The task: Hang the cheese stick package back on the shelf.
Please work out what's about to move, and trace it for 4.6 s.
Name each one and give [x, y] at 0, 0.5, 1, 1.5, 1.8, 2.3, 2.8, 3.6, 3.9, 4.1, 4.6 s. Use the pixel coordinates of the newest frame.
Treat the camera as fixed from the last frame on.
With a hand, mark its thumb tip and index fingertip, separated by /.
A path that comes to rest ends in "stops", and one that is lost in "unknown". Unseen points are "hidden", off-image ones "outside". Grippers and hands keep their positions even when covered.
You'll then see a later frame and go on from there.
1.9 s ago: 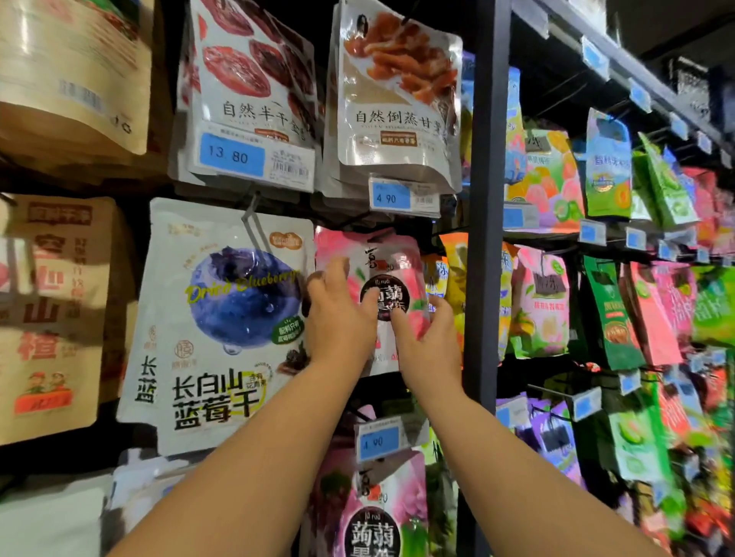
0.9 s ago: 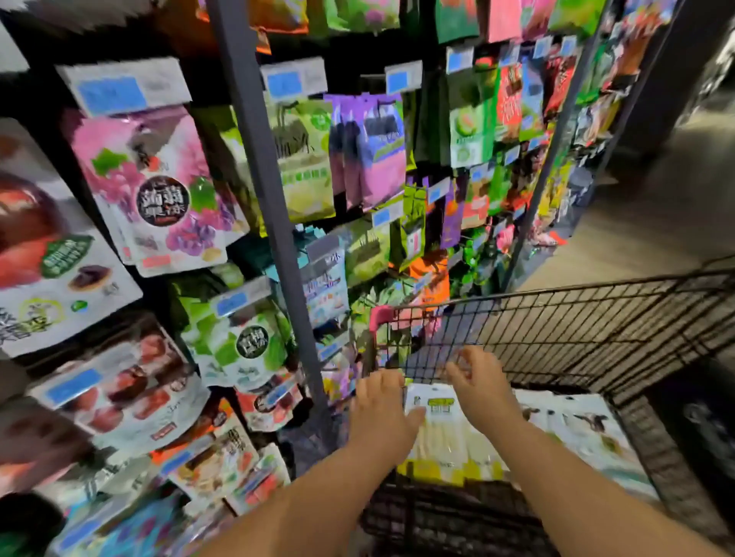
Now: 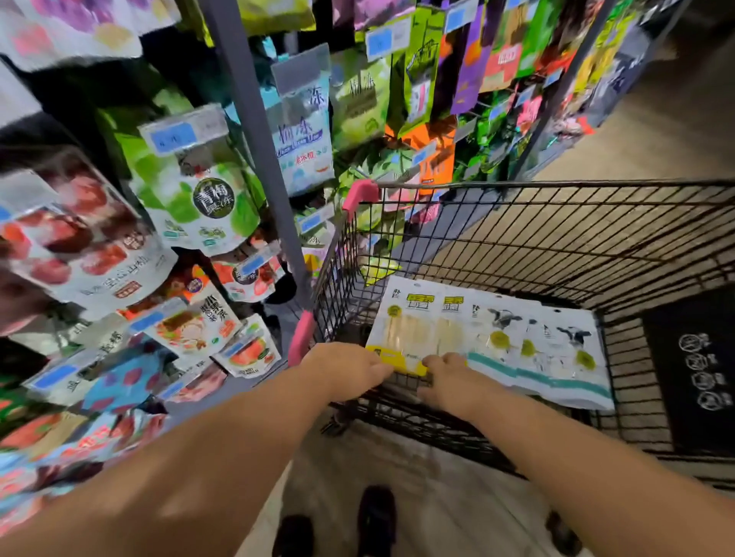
white and yellow cheese stick package: [407, 326] [407, 326] [368, 300] [380, 273] [384, 237] [381, 216] [369, 259] [366, 268] [372, 248] [364, 222] [82, 147]
white and yellow cheese stick package: [452, 327] [452, 327] [452, 327] [452, 327] [452, 327] [452, 327] [425, 326] [414, 323] [426, 315] [450, 284] [294, 182]
left hand: [391, 361]/[379, 374] [338, 334]/[323, 350] [331, 314]/[311, 326] [336, 297]/[313, 307] [348, 294]/[323, 305] [342, 285]/[332, 303] [336, 290]/[318, 312] [337, 297]/[326, 316] [338, 295]/[325, 312] [342, 289]/[336, 299] [213, 238]/[230, 240]
right hand: [415, 388]/[424, 358] [393, 388]/[408, 371] [377, 365]/[391, 371] [394, 328]/[398, 329] [404, 308]/[402, 302] [377, 335]/[365, 330] [425, 343]/[444, 352] [396, 333]/[414, 349] [406, 324]/[415, 331] [431, 302]/[436, 309] [332, 245]/[316, 232]

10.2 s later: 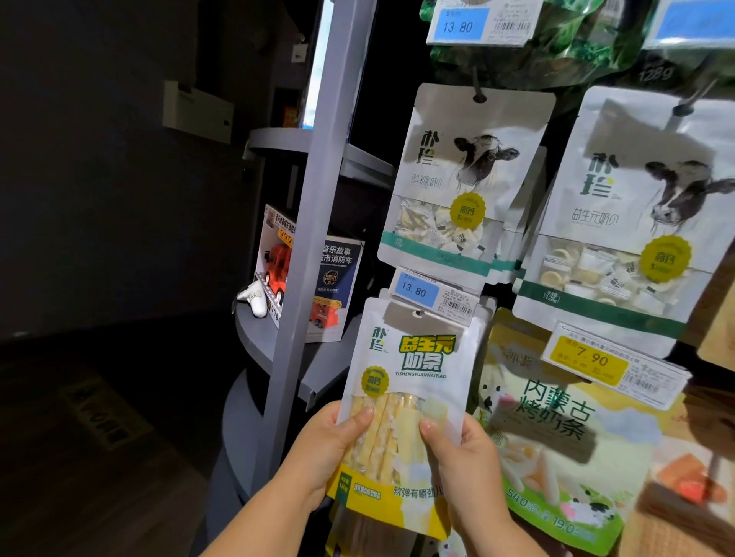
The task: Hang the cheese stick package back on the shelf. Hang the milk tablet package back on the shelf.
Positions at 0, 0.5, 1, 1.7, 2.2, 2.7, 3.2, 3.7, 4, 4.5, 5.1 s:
white and yellow cheese stick package: [402, 416] [411, 392] [406, 386] [388, 365] stops
left hand: [373, 410]/[377, 411] [383, 397]/[373, 389] [378, 392]/[351, 380] [542, 536]/[539, 508] unknown
right hand: [422, 425]/[420, 409] [425, 410]/[429, 402] [415, 418]/[420, 414] outside unknown

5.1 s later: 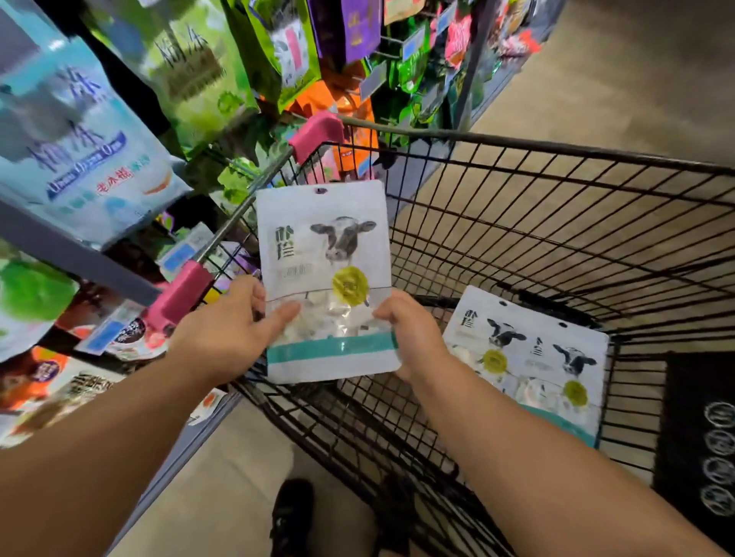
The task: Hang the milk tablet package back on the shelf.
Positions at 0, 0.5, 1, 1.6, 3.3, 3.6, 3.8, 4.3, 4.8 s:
white and teal milk tablet package: [327, 281] [313, 298] [320, 297] [341, 290] hidden hidden hidden hidden hidden
white and teal milk tablet package: [488, 347] [488, 347] [497, 350] [466, 325] hidden hidden hidden hidden hidden
left hand: [300, 299]/[268, 301] [302, 292]/[288, 326] [320, 281]/[305, 318] [352, 271]/[332, 300] unknown
right hand: [373, 313]/[368, 307] [367, 338]/[369, 342] [473, 373]/[531, 373] [461, 336]/[475, 341] unknown

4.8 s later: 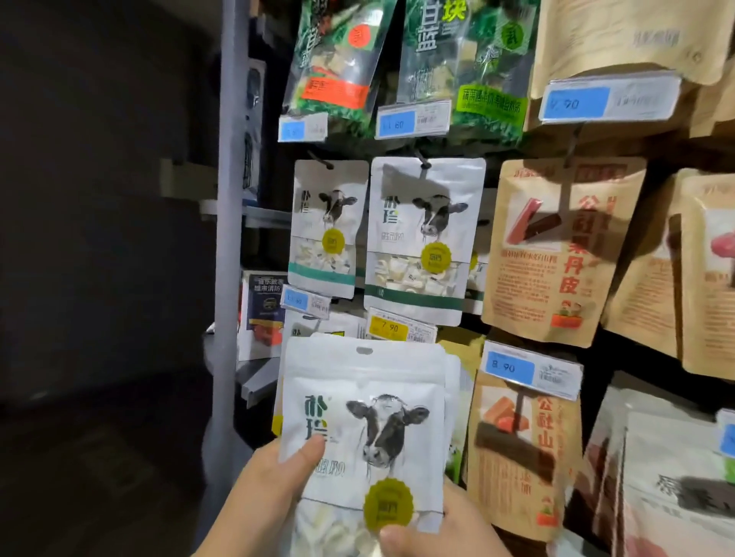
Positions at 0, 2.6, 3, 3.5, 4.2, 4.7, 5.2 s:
white and teal milk tablet package: [362, 471] [158, 309] [176, 305] [217, 289] [289, 218] [290, 213] [301, 223]
white and teal milk tablet package: [450, 396] [310, 228] [283, 201] [283, 201] [283, 201] [283, 201] hidden
left hand: [333, 433]/[344, 437] [147, 324]/[151, 310] [158, 310]/[159, 297] [192, 287]/[198, 273] [223, 309]/[225, 301] [258, 219]/[264, 239] [277, 225]/[270, 239]
right hand: [378, 545]/[383, 497] [315, 228]/[328, 242] [247, 226]/[278, 210] [231, 315]/[239, 303] [296, 224]/[310, 223] [302, 215]/[319, 213] [305, 223]/[337, 229]

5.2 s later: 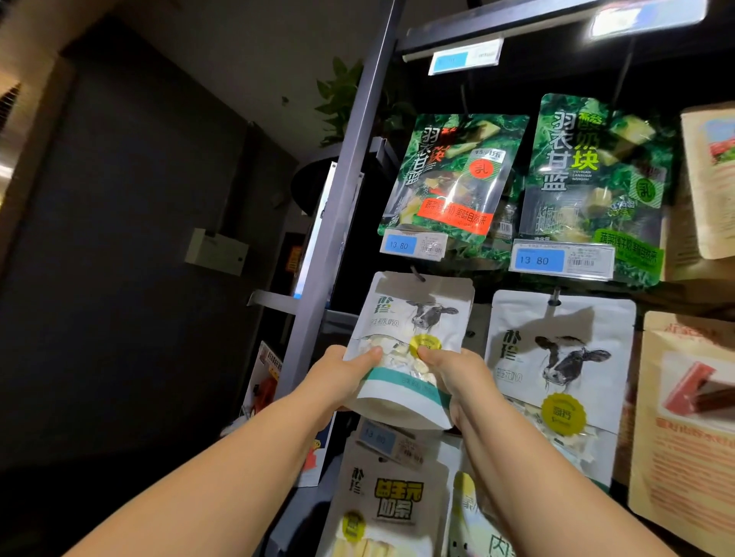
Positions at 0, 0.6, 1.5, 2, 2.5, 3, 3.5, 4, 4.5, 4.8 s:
left hand: [378, 346]/[359, 357] [393, 373]/[368, 366] [456, 390]/[443, 370] outside unknown
right hand: [408, 345]/[432, 353] [423, 363]/[449, 372] [500, 404]/[494, 402] outside unknown

